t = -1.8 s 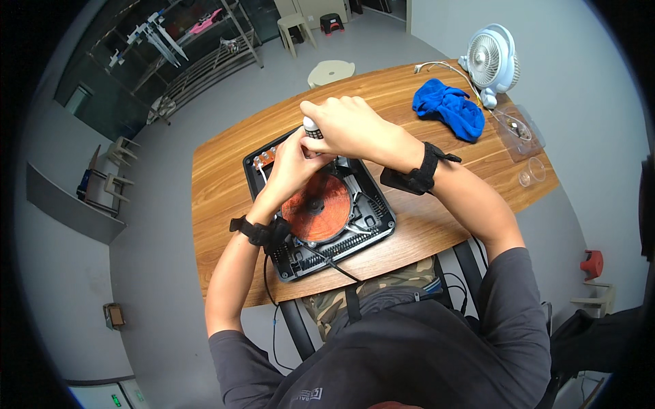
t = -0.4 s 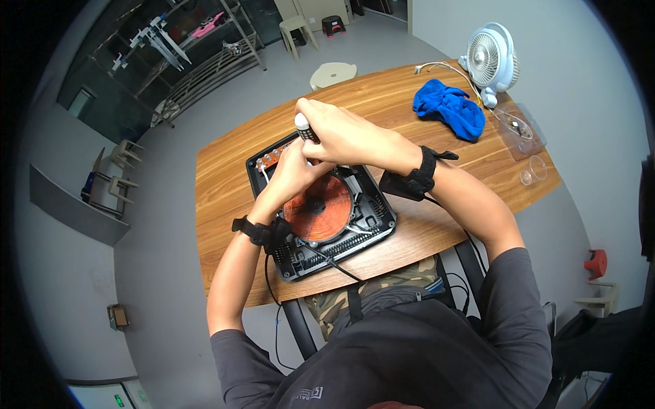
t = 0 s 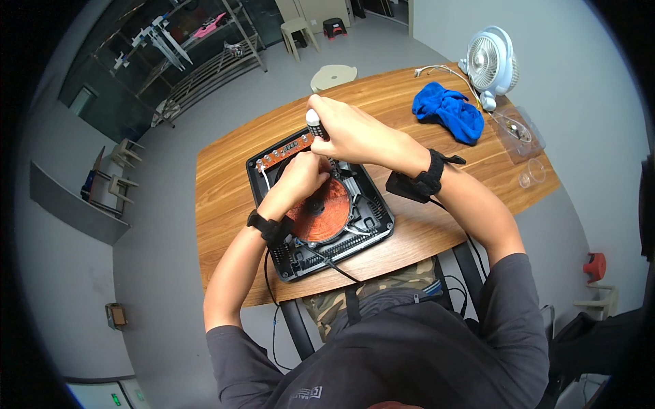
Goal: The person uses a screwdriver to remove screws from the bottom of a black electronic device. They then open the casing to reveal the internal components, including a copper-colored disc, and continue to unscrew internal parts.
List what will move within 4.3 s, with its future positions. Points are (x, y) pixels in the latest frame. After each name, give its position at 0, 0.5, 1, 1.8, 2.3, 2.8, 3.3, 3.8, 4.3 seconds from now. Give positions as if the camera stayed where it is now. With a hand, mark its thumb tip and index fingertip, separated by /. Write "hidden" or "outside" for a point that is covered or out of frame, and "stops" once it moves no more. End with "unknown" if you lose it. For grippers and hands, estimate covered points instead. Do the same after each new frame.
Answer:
red and black screwdriver with white cap: (318, 132) (323, 132) (331, 132) (305, 147) (300, 157) (294, 162) (291, 164) (291, 163) (299, 161)
left hand: (326, 174)/(326, 170) (333, 173)/(329, 169) (335, 175)/(329, 171) (246, 200)/(245, 202) (246, 217)/(244, 221) (239, 231)/(238, 234) (247, 245)/(247, 242) (246, 220)/(243, 216) (248, 221)/(249, 217)
right hand: (318, 139)/(318, 116) (325, 140)/(325, 118) (332, 139)/(329, 113) (303, 151)/(300, 127) (298, 162)/(298, 141) (293, 166)/(294, 144) (288, 170)/(288, 147) (289, 168)/(291, 146) (297, 163)/(295, 141)

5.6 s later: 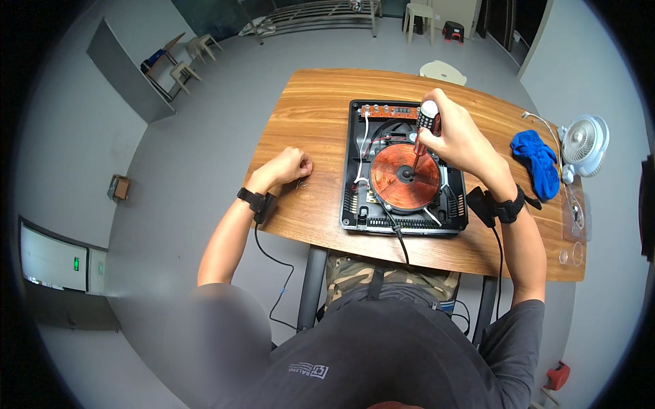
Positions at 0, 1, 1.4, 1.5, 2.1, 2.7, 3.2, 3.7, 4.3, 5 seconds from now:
red and black screwdriver with white cap: (424, 128) (399, 143) (394, 168) (393, 170) (389, 173) (378, 185) (373, 178) (382, 179) (384, 185) (383, 176)
left hand: (307, 172)/(306, 170) (332, 150)/(334, 140) (380, 191)/(381, 176) (381, 190)/(381, 176) (376, 190)/(374, 179) (374, 196)/(378, 179) (369, 192)/(375, 170) (372, 197)/(374, 180) (377, 199)/(377, 181) (377, 197)/(375, 180)
right hand: (423, 131)/(429, 111) (400, 150)/(399, 124) (390, 177)/(390, 149) (391, 180)/(387, 153) (387, 186)/(382, 159) (372, 194)/(377, 177) (372, 185)/(377, 162) (377, 187)/(384, 162) (376, 197)/(384, 166) (380, 185)/(387, 157)

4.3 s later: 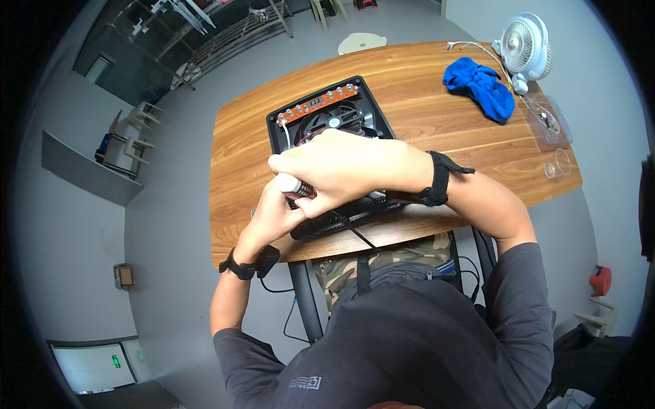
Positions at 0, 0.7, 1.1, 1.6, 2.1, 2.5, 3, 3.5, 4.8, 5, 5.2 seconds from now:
red and black screwdriver with white cap: (300, 189) (295, 181) (298, 185) (294, 176) (298, 171) (298, 170) (297, 138) (321, 117) (393, 137) (393, 148) (391, 152)
left hand: (315, 200)/(309, 183) (314, 198)/(306, 184) (312, 200)/(305, 185) (317, 187)/(307, 174) (313, 189)/(305, 171) (315, 190)/(305, 172) (315, 193)/(313, 179) (259, 172)/(257, 167) (295, 165)/(291, 159) (309, 170)/(303, 161) (310, 172)/(305, 160)
right hand: (298, 204)/(292, 172) (296, 191)/(290, 163) (292, 197)/(290, 163) (295, 185)/(292, 158) (295, 187)/(295, 157) (293, 184)/(295, 155) (283, 155)/(285, 115) (302, 123)/(316, 99) (365, 127)/(379, 120) (366, 140)/(381, 131) (365, 142)/(380, 135)

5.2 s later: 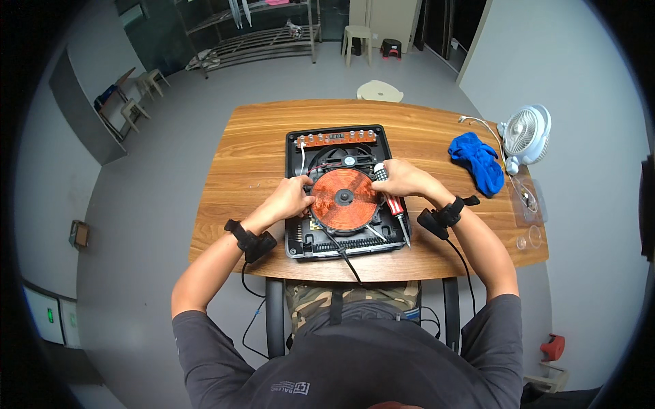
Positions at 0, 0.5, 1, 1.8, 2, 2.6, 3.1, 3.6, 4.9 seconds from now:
red and black screwdriver with white cap: (392, 200) (393, 190) (393, 183) (335, 162) (311, 170) (309, 173) (307, 170) (304, 169) (290, 178)
copper coil disc: (344, 197) (345, 183) (349, 173) (352, 178) stops
left hand: (313, 198)/(310, 185) (312, 181)/(308, 171) (318, 170)/(316, 161) (311, 191)/(316, 177) (309, 192)/(307, 184) (311, 192)/(308, 185) (312, 194)/(307, 185) (312, 192)/(303, 184) (302, 193)/(296, 184)
right hand: (373, 186)/(385, 183) (379, 170)/(385, 175) (382, 162)/(385, 167) (323, 162)/(335, 142) (298, 176)/(305, 150) (296, 180)/(306, 156) (289, 175)/(306, 157) (293, 170)/(311, 158) (288, 176)/(294, 160)

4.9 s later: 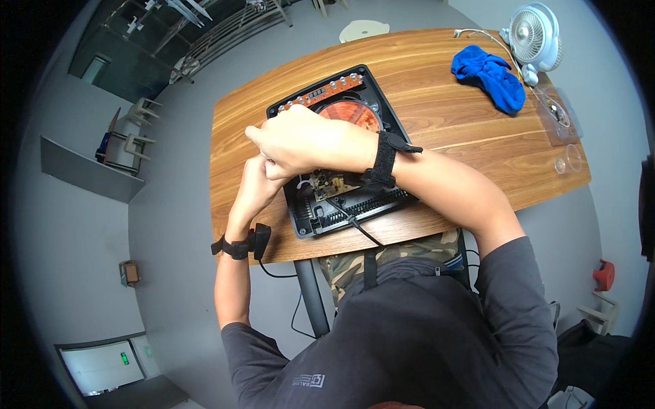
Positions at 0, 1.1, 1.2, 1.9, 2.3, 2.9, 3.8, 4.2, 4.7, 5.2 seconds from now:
red and black screwdriver with white cap: (271, 160) (266, 152) (266, 153) (267, 151) (271, 150) (272, 150) (277, 145) (276, 140) (275, 131) (270, 128)
left hand: (295, 168)/(288, 159) (292, 166)/(289, 160) (291, 167)/(288, 161) (295, 164)/(285, 158) (297, 167)/(289, 160) (297, 162)/(287, 155) (299, 166)/(286, 157) (301, 176)/(301, 170) (299, 172)/(296, 169) (252, 175)/(251, 172)
right hand: (268, 158)/(269, 139) (269, 161)/(271, 138) (270, 161)/(272, 138) (269, 155)/(272, 134) (274, 157)/(274, 130) (269, 154)/(274, 130) (274, 153)/(280, 130) (275, 146)/(280, 126) (271, 140)/(282, 118) (264, 134)/(278, 115)

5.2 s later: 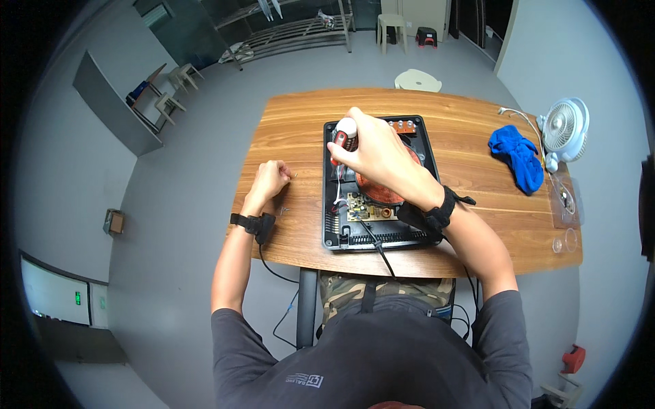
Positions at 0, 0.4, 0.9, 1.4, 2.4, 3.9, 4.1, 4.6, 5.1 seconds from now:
red and black screwdriver with white cap: (341, 142) (342, 150) (350, 150) (344, 181) (338, 186) (331, 185) (330, 192) (335, 182) (329, 187)
left hand: (288, 177)/(287, 174) (292, 180)/(292, 178) (300, 175)/(299, 169) (347, 209)/(340, 199) (342, 208)/(338, 199) (342, 203)/(336, 193) (336, 204)/(332, 195) (343, 200)/(335, 189) (340, 198)/(334, 189)
right hand: (334, 145)/(351, 134) (334, 154)/(348, 141) (341, 156)/(357, 146) (334, 191)/(348, 174) (328, 192)/(341, 175) (324, 192)/(339, 176) (321, 195)/(335, 179) (330, 188)/(332, 169) (324, 190)/(337, 175)

